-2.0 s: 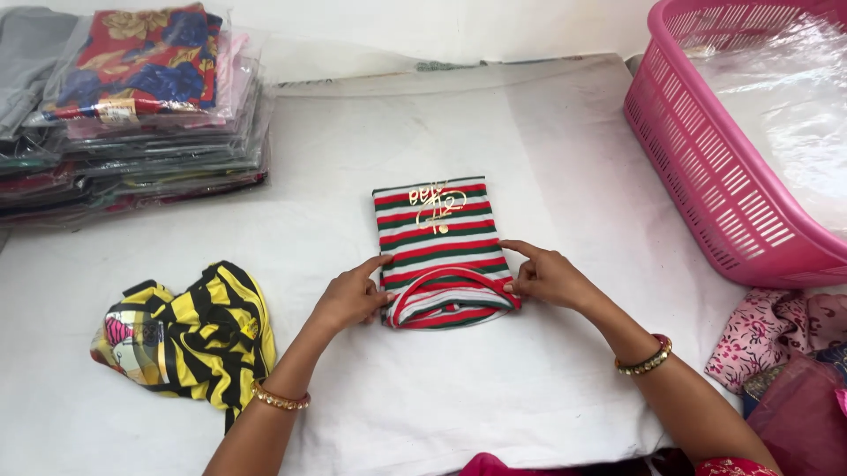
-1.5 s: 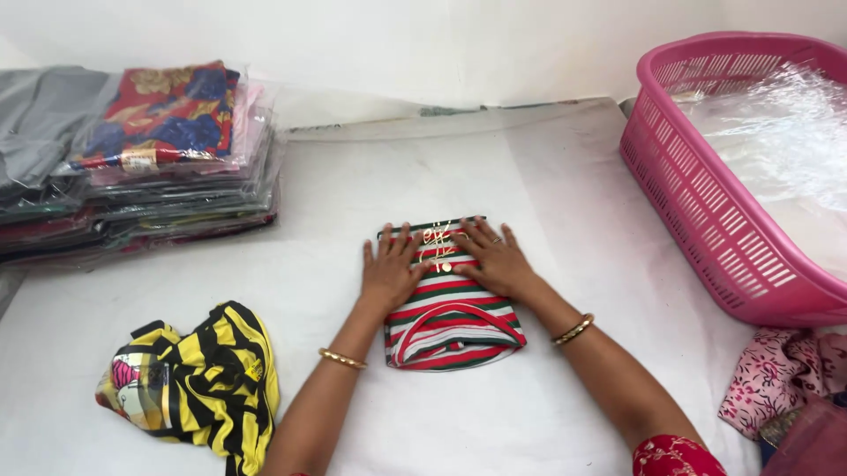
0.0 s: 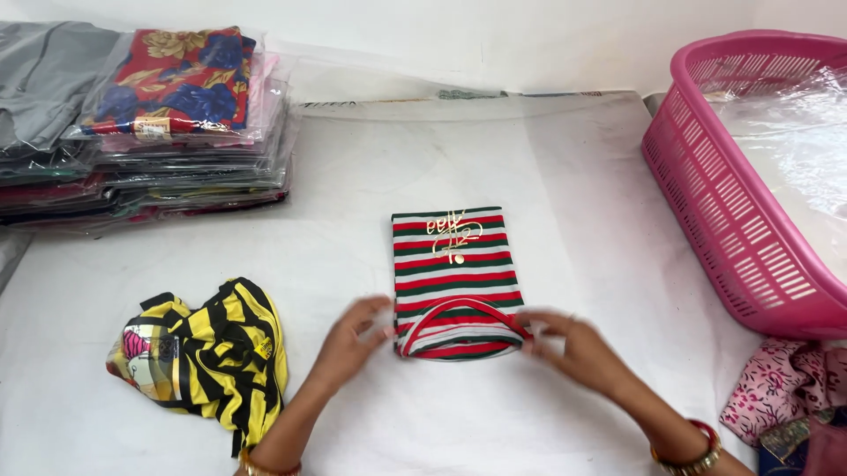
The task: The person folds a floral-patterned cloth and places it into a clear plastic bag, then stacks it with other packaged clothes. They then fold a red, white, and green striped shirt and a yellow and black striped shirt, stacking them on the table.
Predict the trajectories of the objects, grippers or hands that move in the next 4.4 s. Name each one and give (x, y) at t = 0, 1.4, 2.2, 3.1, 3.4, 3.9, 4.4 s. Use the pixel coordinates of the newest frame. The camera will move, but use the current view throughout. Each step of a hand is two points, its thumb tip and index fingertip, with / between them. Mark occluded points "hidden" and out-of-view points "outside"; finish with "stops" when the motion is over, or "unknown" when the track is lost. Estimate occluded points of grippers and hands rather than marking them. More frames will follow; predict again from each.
red, white and green striped shirt: (454, 282) (414, 259) (368, 169) (384, 156) stops
yellow and black striped shirt: (203, 357) (203, 357) (203, 357) (221, 359) (260, 327) (479, 252) (549, 191)
left hand: (394, 336)/(392, 307) (361, 217)/(367, 190) (337, 205)/(329, 186) (256, 299)/(251, 284) (314, 192)/(295, 183) (357, 145)/(342, 131) (434, 50)/(418, 45)
right hand: (524, 371)/(509, 335) (498, 201)/(485, 200) (409, 207)/(409, 191) (386, 198)/(386, 172) (330, 299)/(343, 209) (644, 170)/(646, 157) (772, 71)/(773, 69)

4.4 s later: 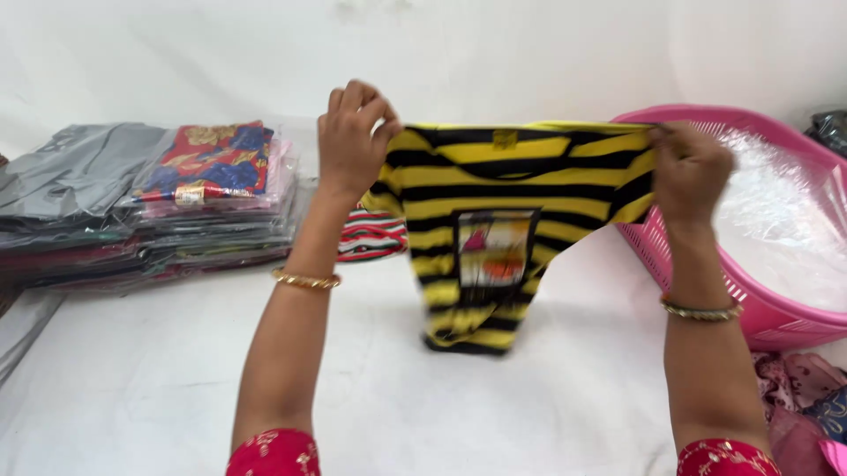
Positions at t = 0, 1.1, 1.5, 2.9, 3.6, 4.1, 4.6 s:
yellow and black striped shirt: (492, 225) (445, 306) (449, 308) (422, 274) (415, 199) (435, 349) (435, 346)
left hand: (402, 127)/(389, 124) (389, 436)/(394, 394) (381, 403)/(381, 393) (166, 255)/(168, 254) (214, 159)/(236, 141) (295, 440)/(327, 427) (329, 390)/(328, 355)
right hand: (654, 133)/(656, 133) (581, 355)/(574, 337) (572, 365)/(566, 341) (691, 248)/(703, 248) (609, 165)/(614, 160) (587, 399)/(583, 386) (554, 362)/(548, 333)

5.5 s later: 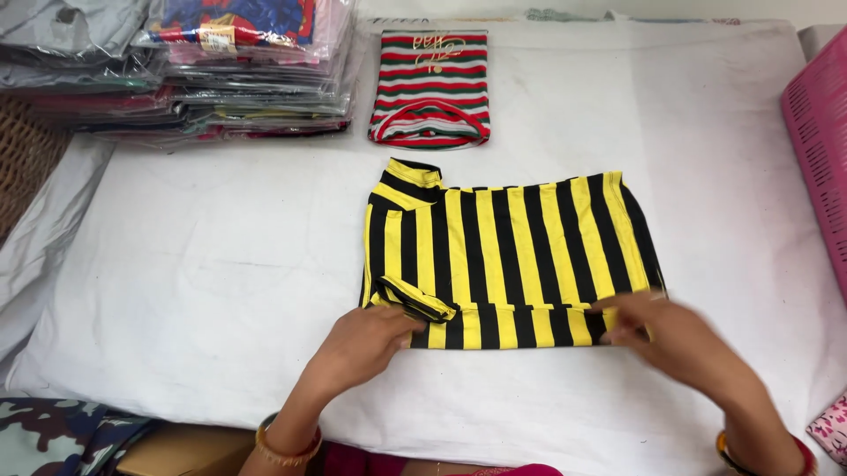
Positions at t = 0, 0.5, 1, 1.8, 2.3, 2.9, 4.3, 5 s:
yellow and black striped shirt: (503, 262) (485, 261) (493, 262) (487, 281) (493, 284) (490, 281) (501, 261) (501, 261)
left hand: (404, 335)/(414, 324) (376, 178)/(367, 156) (385, 178)/(374, 164) (366, 226)/(378, 200) (374, 224)/(368, 203) (367, 237)/(364, 187) (448, 286)/(445, 226) (447, 286)/(444, 226)
right hand: (608, 333)/(600, 302) (586, 179)/(589, 151) (595, 180)/(595, 167) (619, 209)/(611, 207) (599, 215)/(604, 195) (604, 230)/(619, 223) (476, 265)/(468, 249) (527, 299)/(529, 301)

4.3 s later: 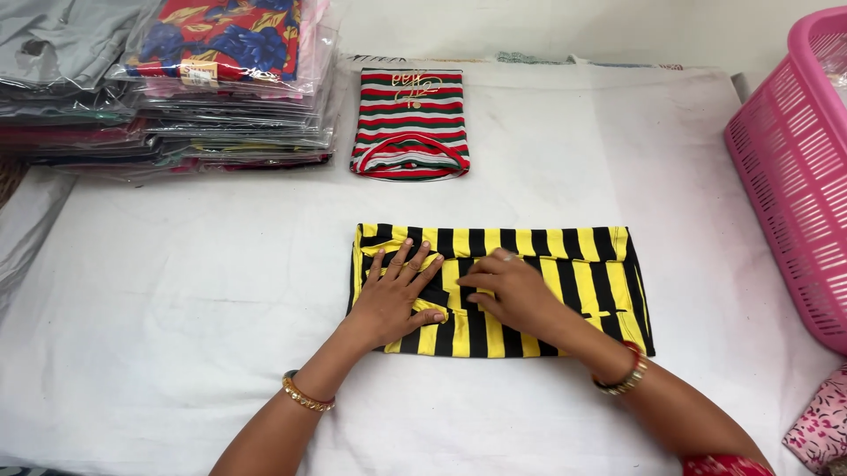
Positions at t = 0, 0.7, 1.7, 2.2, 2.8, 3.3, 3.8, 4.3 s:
yellow and black striped shirt: (498, 291) (498, 291) (480, 299) (459, 296) (401, 296) (410, 294) (444, 297) (438, 100)
left hand: (445, 318)/(440, 258) (445, 318)/(439, 258) (635, 418)/(645, 349) (543, 455)/(543, 349) (352, 393)/(330, 342) (365, 332)/(323, 278) (350, 311)/(353, 282) (373, 85)/(372, 65)
right hand: (473, 297)/(465, 280) (527, 328)/(528, 330) (605, 235)/(612, 221) (573, 232)/(550, 217) (356, 234)/(353, 218) (375, 247)/(369, 230) (531, 247)/(514, 220) (507, 86)/(507, 69)

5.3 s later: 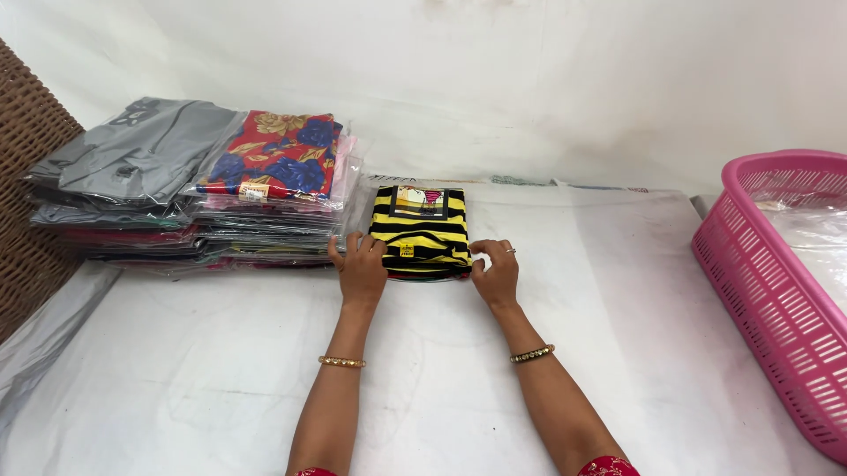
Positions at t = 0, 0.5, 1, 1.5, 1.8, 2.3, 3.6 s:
left hand: (377, 255)/(386, 254) (436, 291)/(449, 265) (425, 237)/(435, 235) (457, 229)/(457, 209) (431, 205)/(432, 192) (421, 222)/(411, 199) (379, 305)/(370, 274)
right hand: (481, 260)/(471, 249) (475, 271)/(462, 249) (460, 276)/(460, 267) (454, 264)/(464, 264) (445, 274)/(455, 273) (442, 272)/(452, 255) (466, 274)/(454, 268)

